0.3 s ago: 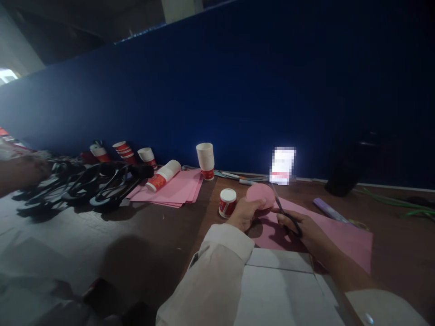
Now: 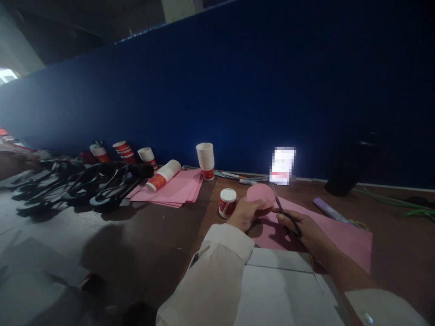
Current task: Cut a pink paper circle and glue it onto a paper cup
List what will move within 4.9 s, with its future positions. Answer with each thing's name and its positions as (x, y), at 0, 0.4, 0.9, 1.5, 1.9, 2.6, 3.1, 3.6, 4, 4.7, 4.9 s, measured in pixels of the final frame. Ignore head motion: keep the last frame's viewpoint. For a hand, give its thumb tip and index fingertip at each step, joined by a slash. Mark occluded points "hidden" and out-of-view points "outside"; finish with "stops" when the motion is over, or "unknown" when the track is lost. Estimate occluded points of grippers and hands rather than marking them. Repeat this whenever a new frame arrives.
black-handled scissors: (283, 213) (283, 212) (283, 213) (282, 213) (283, 213) (283, 213) (282, 213) (282, 213) (282, 212) (295, 206) (300, 205)
left hand: (268, 199)/(268, 198) (269, 199)/(269, 199) (270, 198)/(268, 199) (270, 198)/(268, 200) (271, 198)/(269, 199) (270, 198)/(268, 200) (270, 199)/(268, 200) (271, 198)/(268, 200) (271, 198)/(268, 200) (270, 201)/(267, 200) (276, 204)/(271, 203)
right hand: (275, 212)/(271, 210) (275, 212)/(271, 210) (274, 213)/(271, 211) (274, 213)/(271, 211) (274, 212)/(271, 211) (274, 212)/(271, 211) (274, 212)/(271, 211) (273, 212)/(271, 211) (274, 212)/(271, 210) (283, 206)/(281, 201) (287, 204)/(286, 197)

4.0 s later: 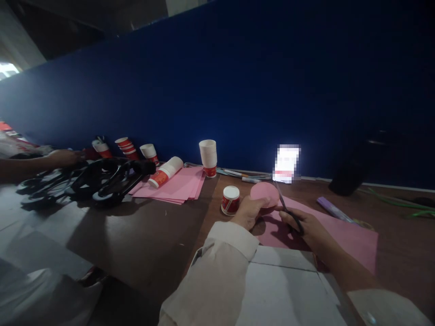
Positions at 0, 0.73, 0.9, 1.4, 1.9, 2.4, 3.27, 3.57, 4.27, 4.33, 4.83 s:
pink paper circle: (265, 195) (265, 195) (270, 197) (279, 203) (277, 199) (264, 192) (268, 190) stops
black-handled scissors: (285, 211) (299, 205) (305, 203) (304, 202) (301, 203) (289, 208) (291, 206) (289, 208) stops
left hand: (275, 197)/(271, 199) (274, 199)/(271, 198) (280, 202)/(275, 202) (284, 203)/(276, 201) (286, 202)/(278, 199) (276, 196)/(269, 200) (280, 192)/(275, 196) (283, 192)/(279, 198) unknown
right hand: (278, 210)/(274, 209) (288, 204)/(285, 199) (291, 203)/(290, 196) (290, 203)/(289, 197) (287, 201)/(286, 196) (281, 205)/(276, 203) (283, 205)/(276, 205) (280, 207)/(275, 207) (278, 211)/(273, 207) stops

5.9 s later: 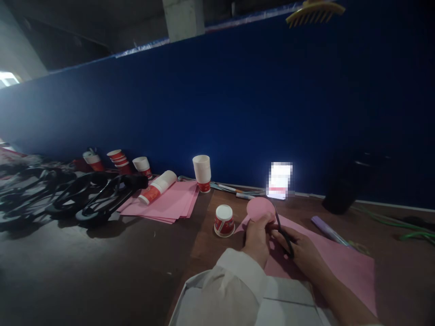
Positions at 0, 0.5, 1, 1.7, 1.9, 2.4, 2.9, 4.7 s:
pink paper circle: (261, 210) (273, 212) (282, 216) (278, 218) (273, 220) (272, 221) (274, 223) (266, 211)
black-handled scissors: (281, 230) (306, 219) (303, 219) (301, 221) (292, 223) (295, 223) (296, 224) hidden
left hand: (273, 213)/(271, 219) (282, 222)/(276, 218) (286, 224)/(279, 223) (281, 216)/(274, 218) (278, 215)/(272, 216) (279, 216)/(275, 215) (281, 217)/(275, 217) (276, 213)/(274, 213)
right hand: (272, 229)/(269, 228) (292, 220)/(286, 214) (289, 219)/(284, 220) (285, 223)/(284, 216) (279, 227)/(278, 222) (280, 226)/(281, 217) (280, 227)/(280, 217) unknown

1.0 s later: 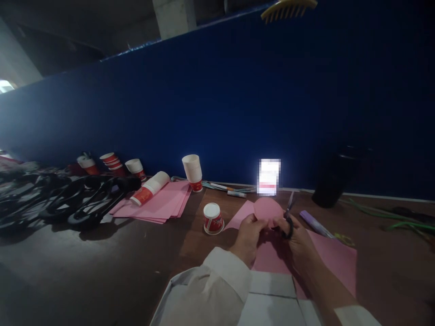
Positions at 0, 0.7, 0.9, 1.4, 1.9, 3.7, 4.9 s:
pink paper circle: (268, 212) (264, 214) (259, 216) (258, 217) (260, 218) (251, 207) (251, 207)
black-handled scissors: (287, 214) (286, 215) (277, 218) (280, 218) (280, 218) hidden (270, 222)
left hand: (271, 219)/(266, 218) (265, 211)/(261, 214) (262, 211)/(258, 212) (263, 211)/(261, 211) (265, 212)/(262, 213) (260, 208)/(259, 209) (260, 210)/(260, 211)
right hand: (274, 214)/(270, 215) (270, 218)/(271, 211) (264, 222)/(265, 217) stops

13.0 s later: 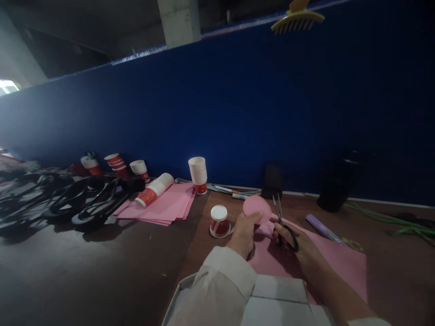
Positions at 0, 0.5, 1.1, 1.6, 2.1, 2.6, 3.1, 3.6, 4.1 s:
black-handled scissors: (281, 222) (273, 192) (269, 189) (295, 201) (281, 221) (274, 227) stops
right hand: (275, 222)/(269, 222) (275, 198)/(273, 186) (274, 196)/(270, 183) (279, 197)/(280, 202) (271, 224)/(272, 225) (267, 226)/(263, 230) stops

